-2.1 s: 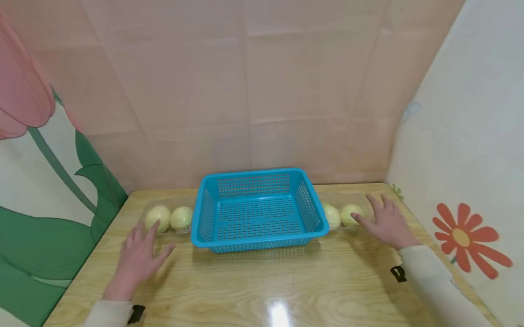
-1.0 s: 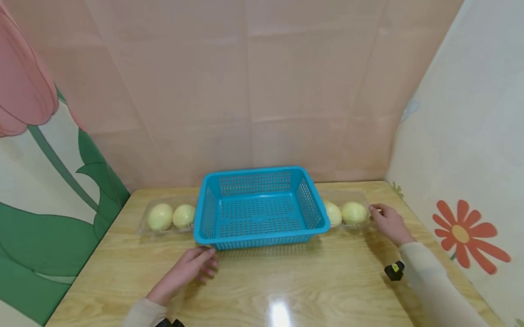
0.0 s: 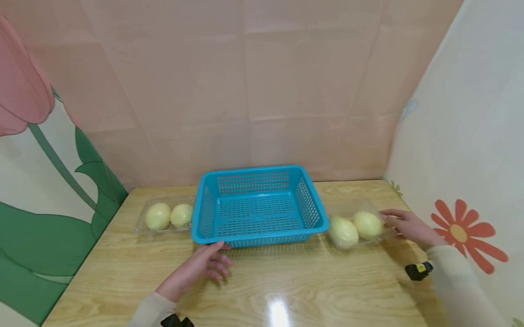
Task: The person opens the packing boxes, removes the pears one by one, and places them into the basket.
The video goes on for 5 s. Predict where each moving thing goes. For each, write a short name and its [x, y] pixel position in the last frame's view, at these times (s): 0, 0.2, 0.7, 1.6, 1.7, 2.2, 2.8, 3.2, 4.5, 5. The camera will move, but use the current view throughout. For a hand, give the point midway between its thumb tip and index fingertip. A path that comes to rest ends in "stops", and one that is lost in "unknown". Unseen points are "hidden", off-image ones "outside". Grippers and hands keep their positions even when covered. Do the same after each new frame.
clear plastic clamshell box: [355, 226] [356, 233] [356, 246] [338, 265] [333, 266] [308, 269] [291, 269] [286, 269] stops
round yellow pear: [368, 225] [367, 231] [370, 244] [352, 262] [348, 263] [325, 269] [308, 269] stops
large oval yellow pear: [343, 233] [344, 240] [342, 251] [324, 271] [319, 271] [295, 274] [278, 274] [274, 276] [278, 277] [278, 277]
left hand: [236, 245] [236, 245] [240, 242] [244, 241] [244, 241] [251, 250] [263, 281] [261, 283] [261, 288] [260, 288]
right hand: [392, 215] [391, 221] [394, 234] [378, 252] [374, 254] [351, 260] [333, 260] [329, 261] [263, 296] [264, 296]

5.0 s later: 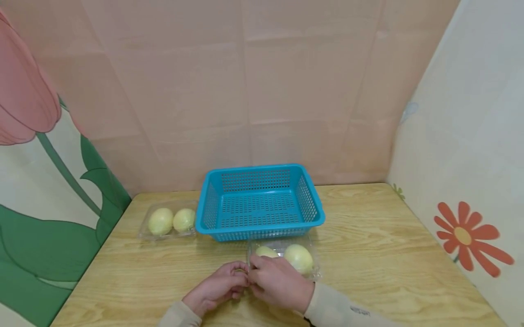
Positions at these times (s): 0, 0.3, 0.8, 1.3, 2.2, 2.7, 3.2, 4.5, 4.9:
left hand: [260, 280] [260, 280] [262, 279] [259, 280] [257, 280] [257, 280] [257, 281] [259, 266] [259, 265]
right hand: [263, 286] [266, 287] [264, 284] [274, 279] [282, 270] [282, 269] [281, 256] [299, 266] [299, 269]

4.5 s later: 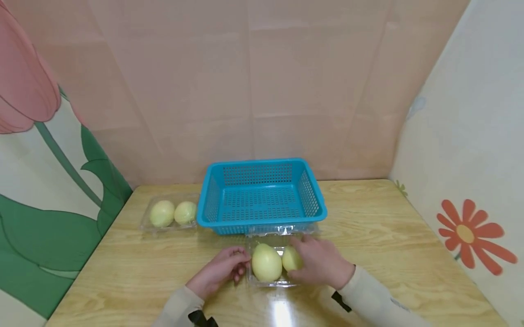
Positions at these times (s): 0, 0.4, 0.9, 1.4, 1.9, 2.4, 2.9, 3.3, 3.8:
clear plastic clamshell box: [282, 260] [281, 260] [279, 260] [277, 260] [274, 260] stops
round yellow pear: [294, 260] [294, 260] [293, 260] [295, 259] [305, 262] [322, 245] [320, 218] [311, 203] [297, 188]
left hand: [260, 260] [260, 259] [258, 263] [256, 263] [251, 263] stops
right hand: [300, 261] [300, 264] [298, 265] [298, 263] [307, 264] [324, 249] [324, 220] [314, 203] [302, 188]

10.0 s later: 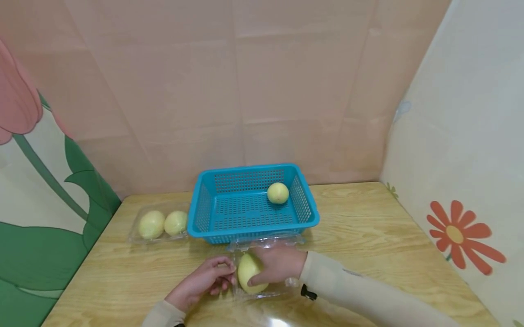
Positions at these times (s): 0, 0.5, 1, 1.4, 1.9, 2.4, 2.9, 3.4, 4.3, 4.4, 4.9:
large oval yellow pear: [252, 273] [252, 274] [254, 273] [259, 273] [276, 283] [296, 280] [312, 270] [320, 252] [314, 222] [311, 218] [297, 204]
right hand: [258, 267] [256, 274] [258, 270] [262, 269] [279, 283] [299, 280] [314, 267] [323, 249] [319, 218] [317, 215] [303, 199]

